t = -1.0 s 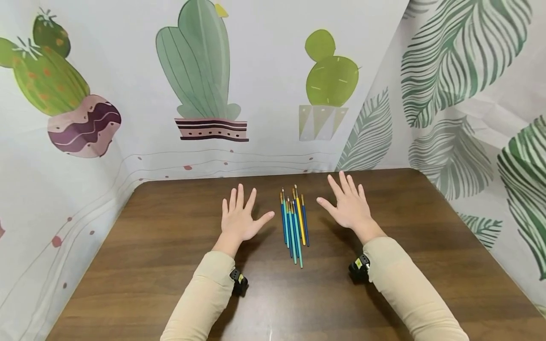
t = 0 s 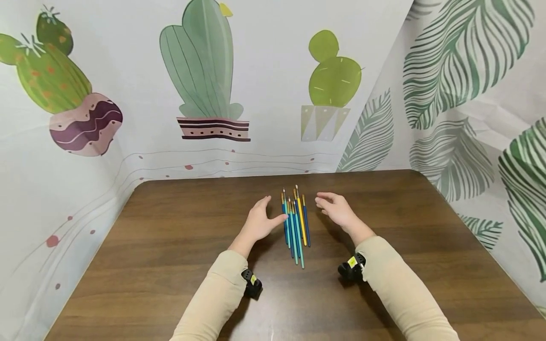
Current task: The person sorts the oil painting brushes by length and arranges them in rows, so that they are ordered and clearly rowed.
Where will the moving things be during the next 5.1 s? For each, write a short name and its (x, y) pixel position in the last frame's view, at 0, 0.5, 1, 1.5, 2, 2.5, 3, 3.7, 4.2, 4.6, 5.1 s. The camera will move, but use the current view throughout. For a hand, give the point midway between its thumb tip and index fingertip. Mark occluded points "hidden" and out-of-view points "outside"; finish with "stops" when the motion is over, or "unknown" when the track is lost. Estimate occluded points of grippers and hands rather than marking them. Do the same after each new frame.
dark blue paintbrush: (307, 221) (307, 221) (307, 221) (307, 221) (305, 223) (306, 221) (307, 217) (317, 209) (332, 204) (339, 198) (342, 194)
left hand: (279, 206) (282, 209) (284, 212) stops
right hand: (318, 197) (313, 204) (308, 205) (305, 208) (302, 210) (305, 207) (307, 203) (317, 195) (331, 189) (339, 188) (344, 188)

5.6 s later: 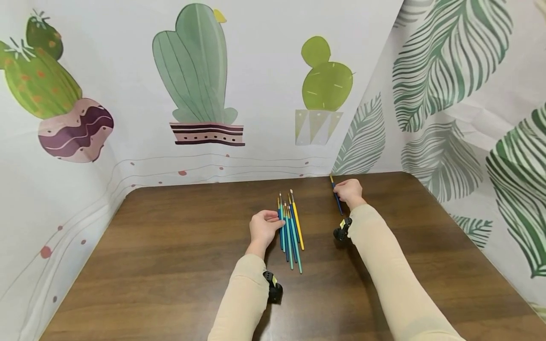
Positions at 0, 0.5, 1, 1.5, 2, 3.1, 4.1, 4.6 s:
right hand: (338, 190) (338, 189) (337, 190) (338, 193) (340, 188) (316, 203) (301, 206) (304, 207)

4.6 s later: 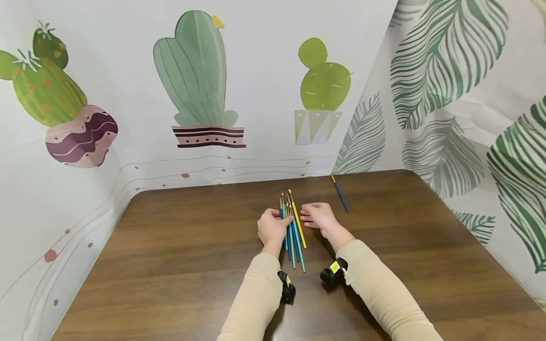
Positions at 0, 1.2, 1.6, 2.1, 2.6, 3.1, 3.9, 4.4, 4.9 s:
yellow paintbrush: (298, 219) (298, 219) (298, 218) (297, 218) (297, 219) (298, 219) (321, 219) (336, 221) (353, 228)
right hand: (305, 207) (303, 207) (299, 209) (297, 210) (298, 208) (296, 211) (316, 206) (334, 206) (349, 210)

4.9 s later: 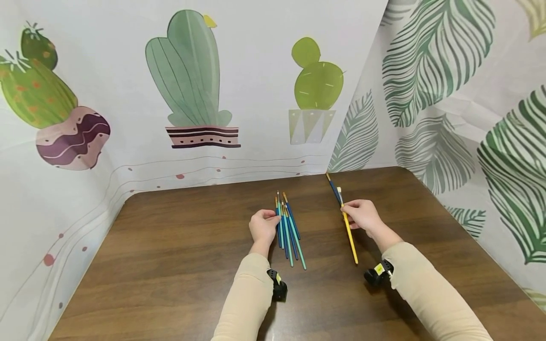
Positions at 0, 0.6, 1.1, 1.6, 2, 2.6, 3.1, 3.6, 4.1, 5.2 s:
yellow paintbrush: (348, 225) (359, 239) (360, 247) stops
right hand: (344, 208) (353, 221) (354, 230) (354, 232) (354, 233) (355, 234) (356, 230) (356, 222) (348, 214) (321, 207)

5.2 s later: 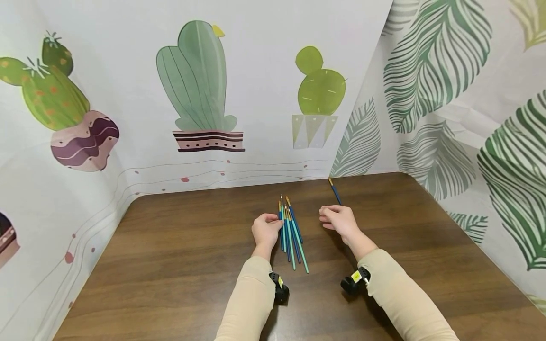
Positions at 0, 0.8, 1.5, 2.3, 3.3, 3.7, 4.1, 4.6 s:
dark blue paintbrush: (295, 220) (295, 220) (295, 220) (296, 220) (297, 216) (300, 214) (306, 211) (313, 207)
right hand: (324, 210) (301, 213) (299, 213) (293, 215) (297, 213) (299, 211) (305, 207) (313, 203)

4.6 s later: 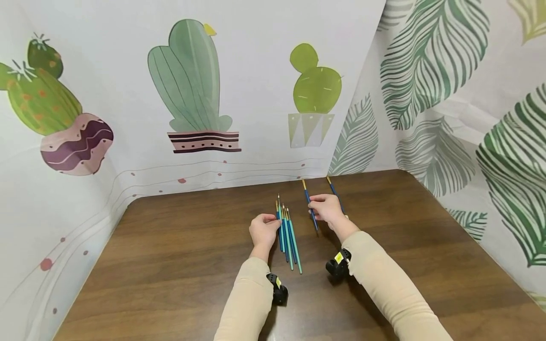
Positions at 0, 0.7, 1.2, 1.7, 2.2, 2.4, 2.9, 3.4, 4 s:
dark blue paintbrush: (311, 207) (325, 194) (333, 189) (341, 192) stops
right hand: (311, 202) (325, 191) (333, 186) (342, 187) (342, 190) stops

